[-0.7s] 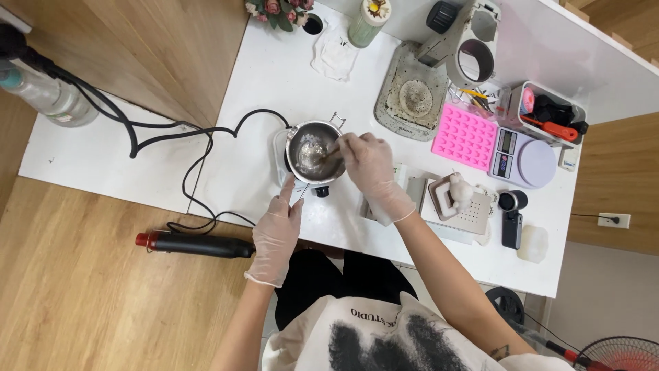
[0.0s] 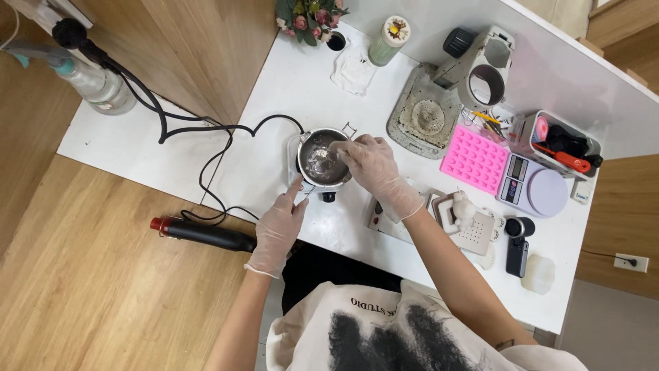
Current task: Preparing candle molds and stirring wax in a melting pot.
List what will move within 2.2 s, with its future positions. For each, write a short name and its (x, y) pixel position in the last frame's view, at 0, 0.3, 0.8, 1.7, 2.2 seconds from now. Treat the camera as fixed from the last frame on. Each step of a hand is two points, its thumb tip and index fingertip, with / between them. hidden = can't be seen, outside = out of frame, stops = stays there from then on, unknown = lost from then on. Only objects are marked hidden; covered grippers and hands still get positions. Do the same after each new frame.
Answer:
black heat gun with red nozzle: (206, 234) (206, 234) (206, 234) (199, 226) (180, 236)
thin gold stirring spoon: (332, 155) (331, 156) (337, 157) (355, 152) (353, 155)
left hand: (305, 204)/(299, 178) (304, 207)/(297, 180) (306, 206)/(300, 180) (213, 216)/(174, 235) (185, 228)/(177, 220)
right hand: (343, 152)/(337, 147) (344, 156)/(336, 150) (347, 151)/(342, 147) (379, 152)/(366, 151) (378, 154)/(365, 153)

